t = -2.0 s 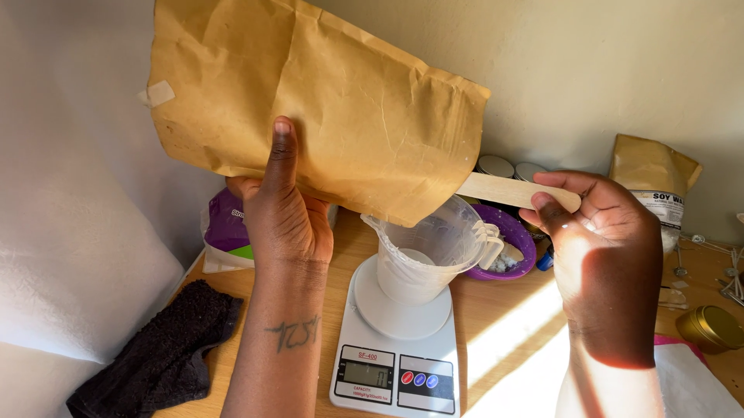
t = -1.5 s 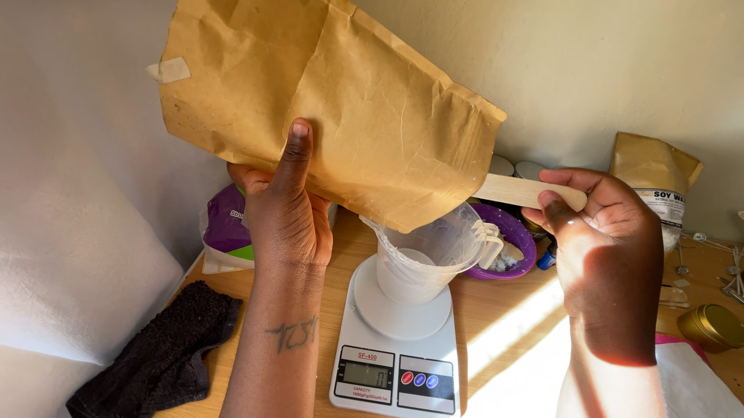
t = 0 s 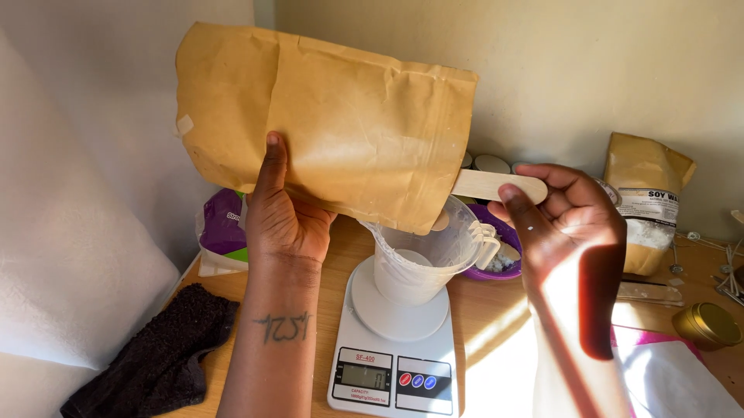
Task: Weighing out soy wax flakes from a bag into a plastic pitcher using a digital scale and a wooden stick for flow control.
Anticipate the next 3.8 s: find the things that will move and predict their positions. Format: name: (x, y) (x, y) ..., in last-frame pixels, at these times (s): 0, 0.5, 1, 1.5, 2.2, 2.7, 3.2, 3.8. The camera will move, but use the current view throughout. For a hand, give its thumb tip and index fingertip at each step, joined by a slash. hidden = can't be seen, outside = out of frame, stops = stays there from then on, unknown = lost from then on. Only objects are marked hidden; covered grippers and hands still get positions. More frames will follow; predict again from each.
brown kraft paper pouch: (328, 123) (319, 131) (314, 133) (318, 131) (336, 132) (347, 134) (347, 139) (335, 137)
flat wooden stick: (486, 185) (521, 176) (577, 181) (510, 249) stops
wax-coated wooden stick: (439, 219) (443, 209) (441, 206) (445, 209) (464, 204) (505, 180) (459, 198) (457, 209)
left hand: (276, 135)/(273, 133) (269, 138)/(274, 137) (266, 142)/(275, 138) (265, 131)/(279, 142) (278, 139)/(282, 134) (281, 141)/(294, 130) (286, 146)/(298, 135) (278, 147)/(288, 144)
right hand: (508, 188)/(520, 172) (566, 178)/(588, 171) (632, 205)/(657, 196) (525, 243)/(531, 234) (478, 202)/(471, 198) (557, 194)/(558, 189) (482, 203)/(488, 195) (530, 203)/(525, 193)

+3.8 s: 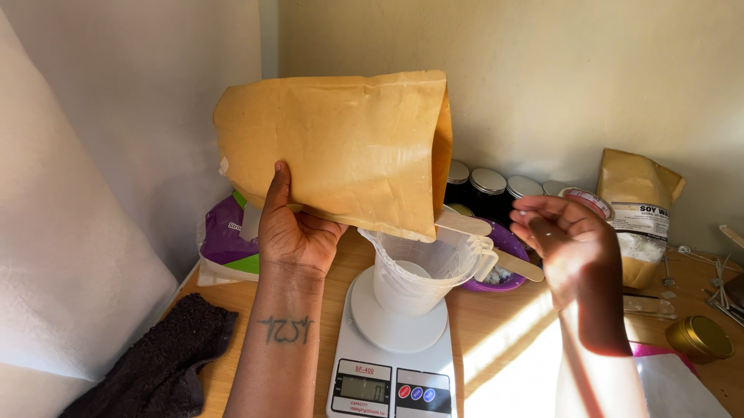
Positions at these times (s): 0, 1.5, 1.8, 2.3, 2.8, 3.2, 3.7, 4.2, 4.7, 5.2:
brown kraft paper pouch: (337, 151) (335, 132) (333, 142) (335, 166) (373, 179) (383, 185) (388, 184) (393, 189) (377, 167) (364, 142)
wax-coated wooden stick: (456, 222) (485, 202) (470, 200) (450, 234) (451, 238) (459, 215) (461, 211) (457, 209) (461, 207) (505, 215)
left hand: (282, 160)/(290, 157) (278, 151)/(295, 147) (279, 160)/(307, 158) (284, 164)/(308, 160) (318, 159)/(341, 160) (322, 168)/(333, 173) (321, 173)/(329, 178) (324, 176)/(334, 177) (307, 163)/(319, 160) (303, 153)/(308, 139)
right hand: (526, 217)/(521, 207) (511, 210)/(515, 193) (526, 222)/(531, 210) (488, 260)/(487, 245) (492, 266)/(493, 246) (500, 243)/(501, 226) (505, 233)/(514, 212) (496, 231)/(497, 207) (490, 224)/(491, 205) (525, 221)/(525, 206)

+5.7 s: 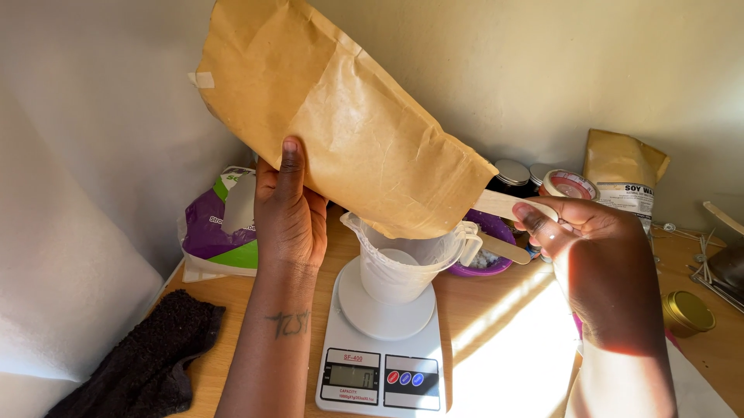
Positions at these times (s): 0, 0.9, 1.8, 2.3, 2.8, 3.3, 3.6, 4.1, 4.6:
brown kraft paper pouch: (335, 122) (338, 124) (319, 120) (304, 137) (304, 133) (329, 140) (338, 135) (306, 127) (283, 125)
wax-coated wooden stick: (498, 204) (500, 217) (492, 211) (498, 193) (516, 207) (460, 196) (472, 205) (475, 200) (502, 203)
left hand: (290, 143)/(283, 119) (301, 146)/(287, 115) (272, 146)/(269, 131) (254, 159)/(269, 149) (255, 162)/(269, 150) (276, 157)/(284, 144) (284, 155)/(285, 144) (254, 151)/(263, 138) (236, 151)/(241, 139)
right hand: (518, 212)/(514, 198) (526, 219)/(518, 226) (527, 211)/(519, 232) (556, 194)/(540, 172) (585, 225)/(573, 196) (480, 194)/(476, 174) (470, 204)/(456, 192) (512, 197)/(494, 188) (562, 201)/(536, 188)

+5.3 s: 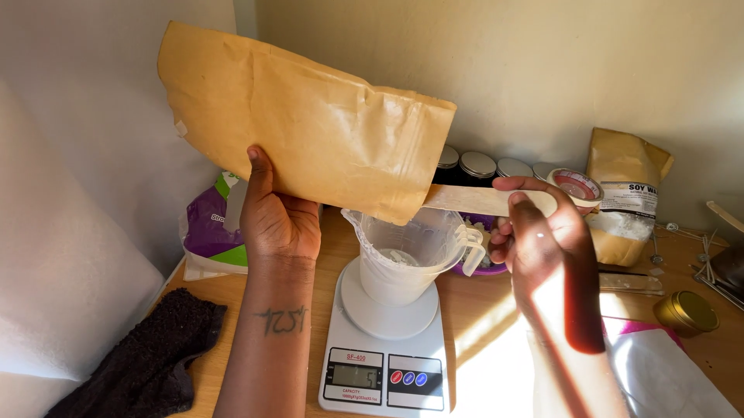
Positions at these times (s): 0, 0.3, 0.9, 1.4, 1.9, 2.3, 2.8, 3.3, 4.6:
brown kraft paper pouch: (305, 123) (301, 121) (322, 124) (303, 122) (302, 123) (319, 122) (322, 123) (306, 120) (295, 117)
wax-coated wooden stick: (474, 200) (496, 202) (480, 199) (487, 202) (489, 193) (475, 208) (497, 212) (523, 212) (482, 230)
left hand: (255, 147)/(263, 135) (252, 147)/(257, 136) (269, 149)/(272, 137) (254, 148)/(258, 139) (253, 148)/(258, 138) (264, 140)/(269, 142) (271, 148)/(269, 140) (260, 145)/(256, 139) (249, 145)/(247, 138)
right hand: (516, 195)/(499, 184) (547, 200)/(529, 189) (516, 193)/(501, 184) (535, 199)/(520, 190) (530, 190)/(515, 181) (508, 204)/(495, 193) (538, 213)/(518, 202) (582, 212)/(567, 203) (511, 220)/(486, 219)

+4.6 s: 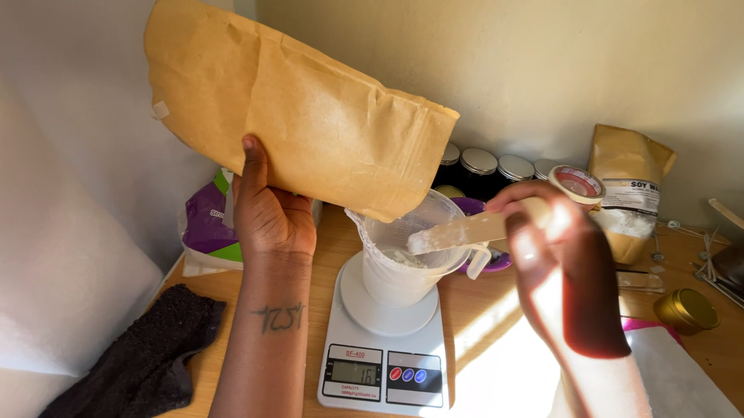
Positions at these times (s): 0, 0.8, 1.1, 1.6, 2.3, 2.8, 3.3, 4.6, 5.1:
brown kraft paper pouch: (296, 111) (303, 112) (321, 117) (334, 117) (332, 119) (343, 123) (328, 120) (292, 113) (309, 129)
wax-coated wooden stick: (486, 226) (557, 189) (471, 202) (492, 206) (508, 209) (520, 213) (525, 215) (559, 203) (512, 196)
left hand: (250, 139)/(248, 133) (254, 141)/(248, 137) (269, 143)/(267, 131) (284, 139)/(265, 138) (283, 136)/(263, 135) (292, 143)/(268, 130) (280, 141)/(251, 129) (246, 144)/(234, 148) (260, 148)/(252, 144)
right hand: (516, 216)/(490, 216) (619, 199)/(613, 187) (478, 202)/(462, 188) (492, 208)/(475, 197) (532, 205)/(506, 192) (551, 215)/(523, 199) (576, 216)/(547, 203) (645, 210)/(630, 206) (578, 187)/(550, 191)

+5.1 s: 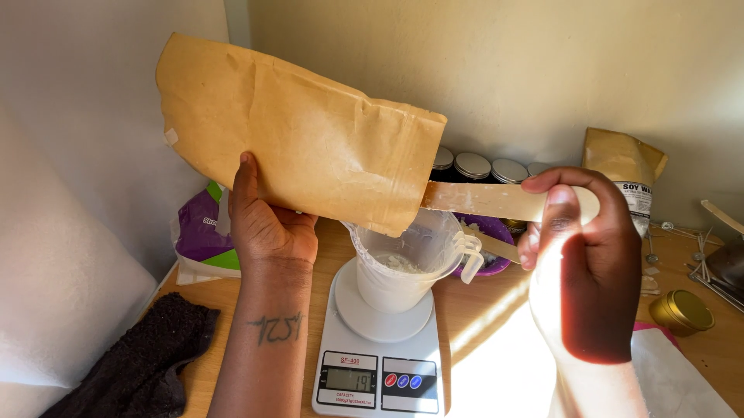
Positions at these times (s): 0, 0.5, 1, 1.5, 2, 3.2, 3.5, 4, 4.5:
brown kraft paper pouch: (300, 135) (315, 137) (307, 123) stops
wax-coated wooden stick: (500, 200) (494, 193) (495, 214) (486, 203) (506, 192) (498, 217) (507, 218) (509, 192) (469, 205)
left hand: (250, 154)/(243, 151) (262, 154)/(264, 147) (254, 151)/(242, 158) (262, 151)/(246, 154) (256, 152)/(239, 149) (260, 154)/(241, 152) (258, 150)/(237, 151) (254, 149)/(249, 135) (250, 141)/(253, 134)
right hand: (564, 190)/(538, 194) (543, 188)/(512, 180) (543, 208)/(513, 202) (527, 187)/(504, 189) (549, 197)/(532, 183) (546, 222)/(515, 209) (570, 218)/(537, 208) (541, 200)/(514, 178) (457, 202)/(463, 215)

